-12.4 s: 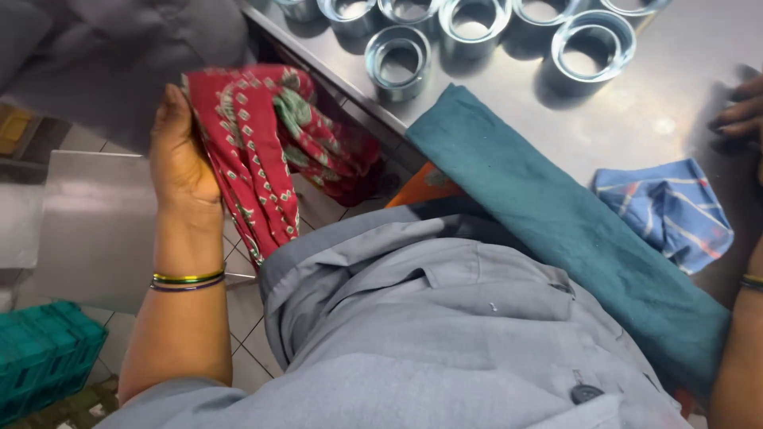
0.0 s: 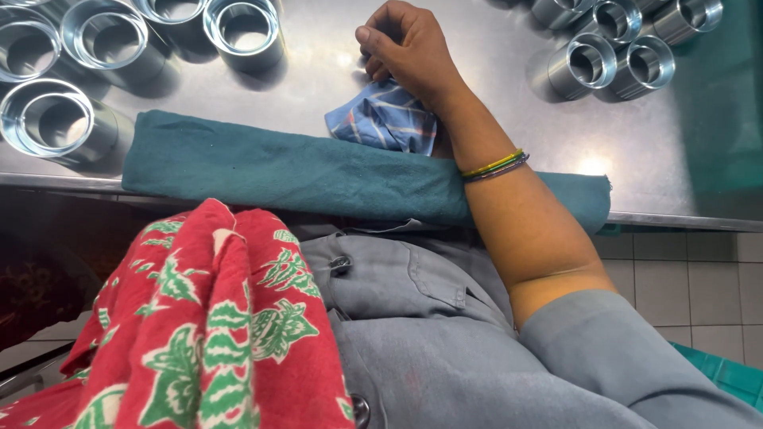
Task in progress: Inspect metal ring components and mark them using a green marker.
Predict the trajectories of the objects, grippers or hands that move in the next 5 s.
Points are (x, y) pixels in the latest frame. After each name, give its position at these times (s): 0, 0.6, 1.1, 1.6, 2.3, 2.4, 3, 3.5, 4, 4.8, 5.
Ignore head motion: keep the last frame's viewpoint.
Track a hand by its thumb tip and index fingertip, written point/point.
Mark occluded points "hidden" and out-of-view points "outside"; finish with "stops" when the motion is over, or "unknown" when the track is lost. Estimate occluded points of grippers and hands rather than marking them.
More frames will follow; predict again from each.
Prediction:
shiny metal ring: (244, 32) (244, 32) (244, 32) (333, 2) outside outside outside outside (397, 10) outside outside
right hand: (360, 31)/(367, 36) (377, 34)/(380, 40) (357, 76)/(360, 78) (358, 63)/(354, 75) outside outside outside outside (388, 43)/(399, 40) outside/(376, 6) outside

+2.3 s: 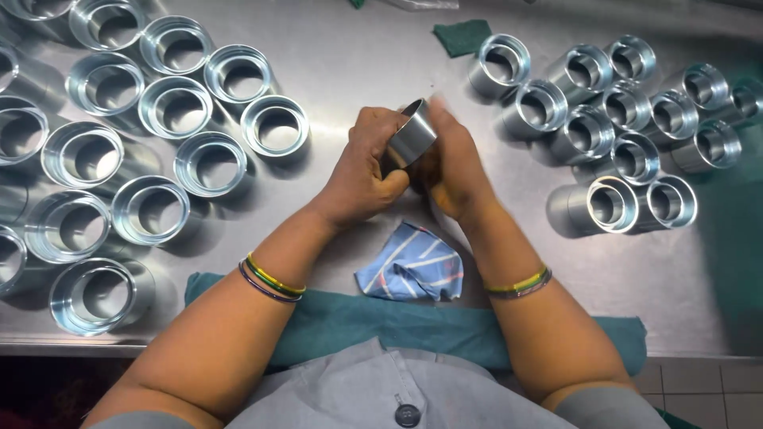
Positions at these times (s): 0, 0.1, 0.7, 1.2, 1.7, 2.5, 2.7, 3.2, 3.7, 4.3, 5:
shiny metal ring: (411, 135) (413, 137) (403, 133) (394, 126) (414, 138) (475, 116) stops
shiny metal ring: (274, 127) (274, 127) (274, 127) (274, 127) (274, 127) (407, 132) (404, 129) (406, 126) (406, 123) (402, 169) (529, 162)
shiny metal ring: (237, 77) (237, 77) (237, 77) (237, 77) (237, 77) (237, 77) (237, 77) (237, 77) (237, 77) (237, 77) (370, 113)
left hand: (398, 172)/(411, 124) (395, 174)/(412, 125) (397, 167)/(406, 115) (399, 147)/(403, 122) (356, 120)/(330, 118) (393, 163)/(397, 118) (397, 165)/(402, 117) (398, 166)/(403, 117) (399, 161)/(402, 124) (354, 98)/(334, 89) (375, 134)/(367, 114)
right hand: (417, 113)/(410, 103) (433, 104)/(403, 114) (415, 110)/(403, 103) (417, 114)/(403, 108) (407, 157)/(416, 149) (427, 114)/(393, 122) (417, 124)/(403, 108) (420, 124)/(404, 110) (416, 126)/(408, 103) (408, 179)/(416, 171) (412, 114)/(378, 137)

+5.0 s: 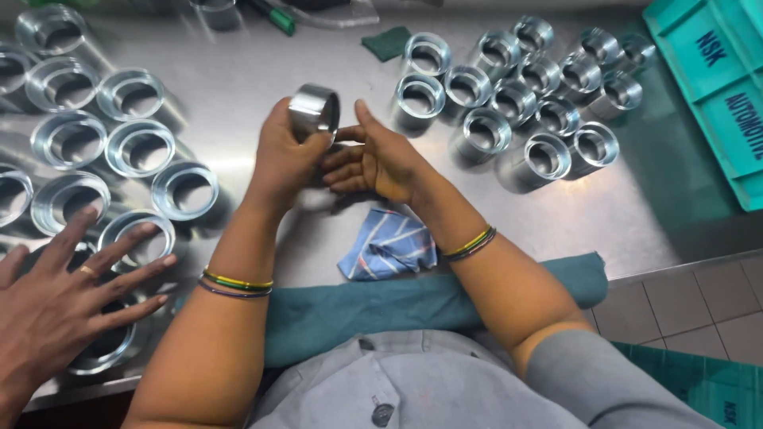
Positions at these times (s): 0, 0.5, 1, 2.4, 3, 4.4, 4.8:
shiny metal ring: (314, 112) (328, 112) (351, 122) (301, 129) (345, 102) (521, 82) (521, 82)
shiny metal ring: (187, 192) (187, 192) (187, 192) (187, 192) (187, 192) (335, 131) (338, 124)
left hand: (322, 133)/(311, 113) (339, 146)/(328, 119) (341, 161)/(339, 121) (336, 155)/(331, 118) (292, 125)/(269, 119) (341, 167)/(332, 119) (345, 168)/(336, 115)
right hand: (354, 106)/(328, 134) (323, 147)/(331, 85) (364, 96)/(334, 115) (329, 112)/(322, 98) (361, 132)/(375, 123) (355, 111)/(329, 120) (351, 125)/(339, 101)

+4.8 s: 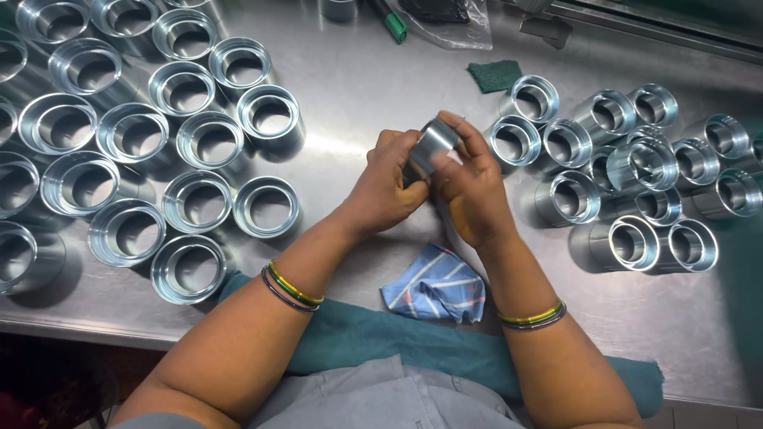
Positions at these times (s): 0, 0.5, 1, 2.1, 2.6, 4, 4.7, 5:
shiny metal ring: (433, 148) (424, 147) (416, 148) (578, 131) stops
shiny metal ring: (269, 116) (269, 116) (269, 116) (434, 144) (440, 142) (490, 187) (527, 183) (527, 183)
shiny metal ring: (241, 67) (241, 67) (241, 67) (241, 67) (241, 67) (241, 67) (418, 123) (432, 127)
left hand: (421, 188)/(428, 137) (423, 181)/(426, 148) (385, 131)/(381, 116) (423, 178)/(427, 136) (427, 181)/(436, 134) (336, 105)/(284, 68) (408, 148)/(410, 118) (416, 160)/(422, 118)
right hand: (448, 153)/(437, 125) (428, 157)/(432, 120) (452, 149)/(442, 153) (469, 130)/(416, 151) (449, 145)/(439, 119) (471, 208)/(481, 195) (448, 110)/(402, 135) (444, 123)/(425, 109)

